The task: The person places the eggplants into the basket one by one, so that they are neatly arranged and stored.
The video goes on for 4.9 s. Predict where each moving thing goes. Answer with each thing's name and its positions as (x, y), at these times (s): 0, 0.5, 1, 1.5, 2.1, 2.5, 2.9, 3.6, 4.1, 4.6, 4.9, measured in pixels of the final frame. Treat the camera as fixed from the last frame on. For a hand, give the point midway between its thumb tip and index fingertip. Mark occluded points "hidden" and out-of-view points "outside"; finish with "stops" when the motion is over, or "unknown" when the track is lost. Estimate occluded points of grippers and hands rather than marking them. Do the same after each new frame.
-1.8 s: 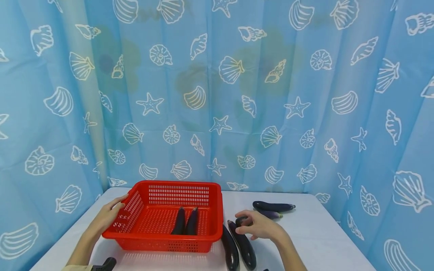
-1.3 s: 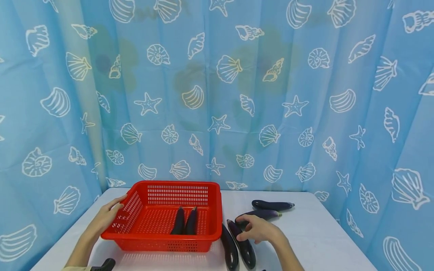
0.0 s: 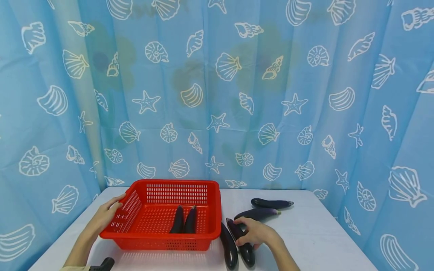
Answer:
dark purple eggplant: (241, 243) (242, 243) (242, 243) (241, 242) (242, 239) (241, 237) (241, 236) (242, 231) (242, 228) (240, 222) (238, 219)
right hand: (238, 229) (239, 230) (239, 230) (239, 229) (239, 226) (238, 224) (238, 222) (239, 218) (239, 214) (238, 209) (237, 206)

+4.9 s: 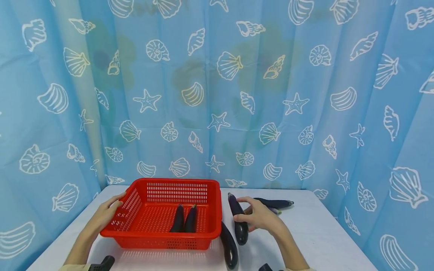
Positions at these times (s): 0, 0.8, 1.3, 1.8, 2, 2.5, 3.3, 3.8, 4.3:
dark purple eggplant: (239, 218) (232, 211) (228, 210) (223, 209) (222, 208) (221, 209) (216, 206) (212, 206) (204, 208)
right hand: (238, 206) (232, 198) (228, 196) (224, 196) (223, 195) (222, 196) (218, 194) (214, 194) (206, 196)

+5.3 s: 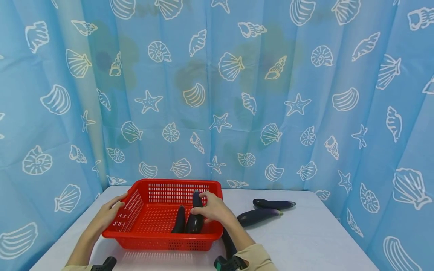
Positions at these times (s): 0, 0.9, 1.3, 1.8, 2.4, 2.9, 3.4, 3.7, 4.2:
dark purple eggplant: (196, 213) (191, 216) (189, 218) (189, 218) stops
right hand: (200, 201) (194, 205) (193, 207) (192, 209) (192, 210) (191, 212) stops

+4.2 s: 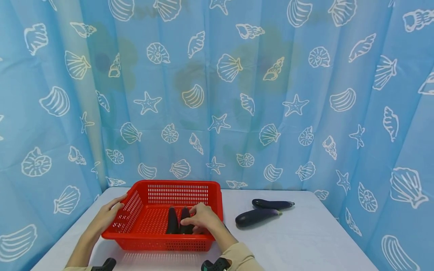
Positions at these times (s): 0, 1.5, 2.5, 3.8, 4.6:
right hand: (190, 214) (212, 201) (232, 218) (230, 228) (229, 231)

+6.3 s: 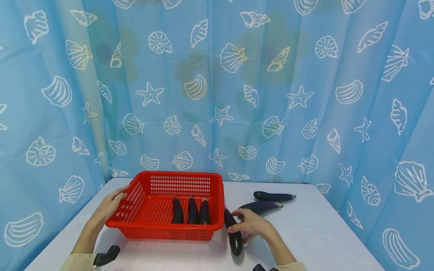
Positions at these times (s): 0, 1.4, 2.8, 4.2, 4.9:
dark purple eggplant: (234, 232) (241, 217) (238, 205) (221, 199) (211, 201)
right hand: (234, 219) (243, 207) (240, 195) (223, 189) (214, 190)

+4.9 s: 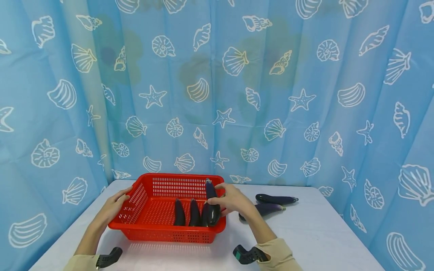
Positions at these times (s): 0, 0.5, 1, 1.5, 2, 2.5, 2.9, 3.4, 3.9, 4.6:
dark purple eggplant: (213, 203) (207, 205) (202, 206) (197, 207) (193, 210) (191, 211) (191, 212) (188, 214) stops
right hand: (216, 193) (210, 195) (205, 196) (201, 198) (197, 201) (195, 204) (194, 204) stops

